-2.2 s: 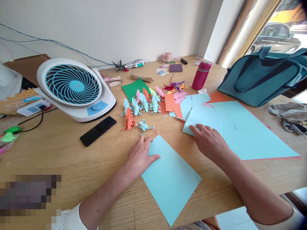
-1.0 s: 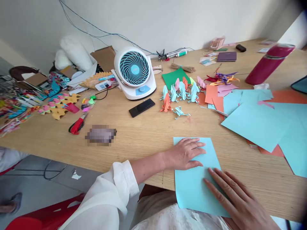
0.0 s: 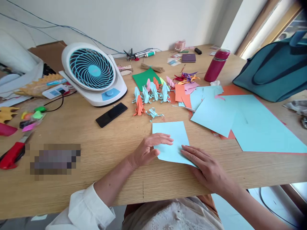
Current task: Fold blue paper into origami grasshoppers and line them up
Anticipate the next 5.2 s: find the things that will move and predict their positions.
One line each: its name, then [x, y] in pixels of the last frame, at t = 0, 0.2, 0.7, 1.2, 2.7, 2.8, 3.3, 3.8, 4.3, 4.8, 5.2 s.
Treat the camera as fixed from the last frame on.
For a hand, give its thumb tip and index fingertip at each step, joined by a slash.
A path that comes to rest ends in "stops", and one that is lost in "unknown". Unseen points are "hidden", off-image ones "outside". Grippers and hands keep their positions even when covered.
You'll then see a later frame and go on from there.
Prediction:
light blue paper sheet: [173, 143] [175, 140] [181, 142] [180, 151] [180, 142] [179, 143] [176, 150] [181, 159] [177, 152] [180, 156] [176, 156]
left hand: [161, 153]/[174, 145] [169, 163]/[176, 148] [172, 160]/[179, 153] [174, 167]/[183, 155] [171, 161]/[178, 154] [171, 161]/[178, 155] [179, 179]/[177, 169] [186, 188]/[181, 172] [188, 164]/[175, 166] [191, 158]/[187, 153] [184, 156]/[179, 159]
right hand: [194, 164]/[181, 152] [198, 164]/[183, 150] [204, 161]/[192, 152] [201, 163]/[191, 156] [206, 163]/[192, 153] [204, 161]/[192, 153] [210, 175]/[202, 167] [208, 175]/[200, 167] [205, 167]/[199, 164] [202, 164]/[200, 167] [206, 164]/[201, 160]

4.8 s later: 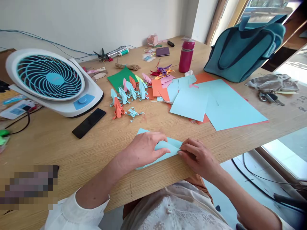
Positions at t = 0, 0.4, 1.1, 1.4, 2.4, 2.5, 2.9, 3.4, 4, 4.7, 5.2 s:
light blue paper sheet: [161, 149] [157, 151] [149, 152] [148, 149] [143, 142] [143, 141] [143, 139] stops
left hand: [169, 149]/[166, 145] [163, 149]/[159, 153] [160, 144]/[157, 144] [159, 140]/[155, 140] [150, 128]/[146, 131] [149, 128]/[145, 131] [147, 126]/[144, 129] [147, 126]/[144, 128] [147, 126]/[148, 127] [146, 126]/[148, 127] [147, 128]/[144, 130]
right hand: [181, 152]/[180, 155] [185, 151]/[181, 149] [177, 149]/[177, 148] [178, 146]/[178, 145] [171, 127]/[174, 128] [171, 126]/[175, 128] [168, 121]/[172, 121] [169, 120]/[170, 116] [168, 120]/[169, 116] [168, 121]/[170, 124] [168, 119]/[172, 124]

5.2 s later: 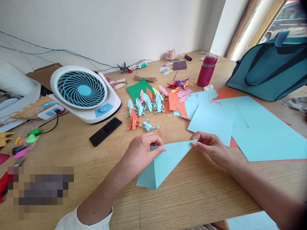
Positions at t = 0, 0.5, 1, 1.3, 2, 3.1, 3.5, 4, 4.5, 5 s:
light blue paper sheet: [163, 162] [162, 160] [159, 160] [158, 161] [156, 169] [153, 168] [152, 168] [152, 169] [153, 169] [154, 166]
left hand: [165, 148]/[162, 150] [163, 146]/[161, 149] [163, 145]/[161, 149] [162, 145]/[159, 149] [163, 153]/[160, 154] [188, 199]/[183, 166] [188, 202]/[183, 165] [186, 198]/[184, 164] [186, 199]/[184, 163] [179, 178]/[179, 157]
right hand: [191, 142]/[194, 146] [192, 142]/[195, 145] [190, 140]/[193, 147] [189, 142]/[192, 148] [190, 157]/[193, 161] [195, 172]/[182, 166] [196, 172]/[183, 162] [202, 171]/[191, 163] [201, 173]/[191, 161] [194, 160]/[192, 158]

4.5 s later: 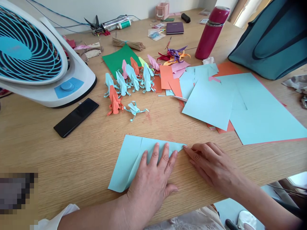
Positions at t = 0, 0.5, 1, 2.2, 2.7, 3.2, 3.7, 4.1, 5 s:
light blue paper sheet: [141, 160] [142, 157] [137, 170] [143, 170] [149, 180] [149, 181] [148, 183] [149, 182] [151, 179]
left hand: [177, 186]/[176, 151] [171, 168]/[171, 145] [174, 148]/[169, 147] [179, 145]/[179, 152] [176, 146]/[178, 150] [176, 144]/[177, 150] [172, 145]/[175, 150] [173, 145]/[175, 151] [172, 145]/[171, 149]
right hand: [194, 161]/[184, 149] [188, 148]/[186, 146] [180, 145]/[179, 142] [181, 144]/[181, 146] [182, 142]/[181, 142] [182, 143]/[180, 139] [181, 141]/[180, 142] [182, 141]/[181, 143] [183, 139]/[186, 144]

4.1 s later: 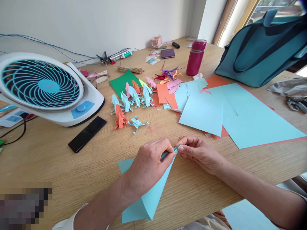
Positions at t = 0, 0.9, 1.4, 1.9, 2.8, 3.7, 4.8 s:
light blue paper sheet: [151, 187] [153, 184] [151, 179] [150, 165] [152, 179] [148, 170] [147, 177]
left hand: [171, 152]/[173, 157] [170, 153]/[170, 156] [160, 151]/[160, 154] [163, 149]/[162, 153] [167, 159]/[163, 158] [175, 172]/[181, 160] [185, 187]/[180, 159]
right hand: [178, 148]/[178, 150] [179, 146]/[182, 151] [179, 143]/[183, 149] [184, 150]/[186, 154] [187, 153]/[190, 158] [198, 166]/[187, 166] [200, 170]/[184, 161]

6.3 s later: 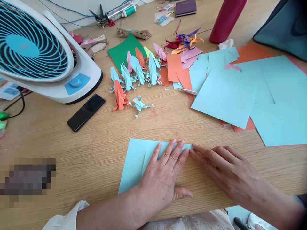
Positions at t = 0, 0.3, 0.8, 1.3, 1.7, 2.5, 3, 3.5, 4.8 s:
light blue paper sheet: [147, 163] [146, 163] [147, 163] [147, 163] [147, 162] [147, 163] [145, 164] [142, 167] [147, 165]
left hand: [194, 193]/[187, 150] [192, 199]/[187, 152] [193, 197]/[187, 152] [195, 197]/[187, 152] [193, 207]/[186, 157] [180, 215]/[179, 166] [178, 219]/[176, 169] [178, 215]/[176, 168] [145, 188]/[160, 183]
right hand: [210, 166]/[194, 154] [208, 167]/[194, 152] [196, 166]/[189, 148] [191, 173]/[184, 151] [199, 172]/[184, 154] [197, 172]/[184, 156] [193, 176]/[182, 156] [166, 157]/[154, 158] [170, 155]/[153, 159]

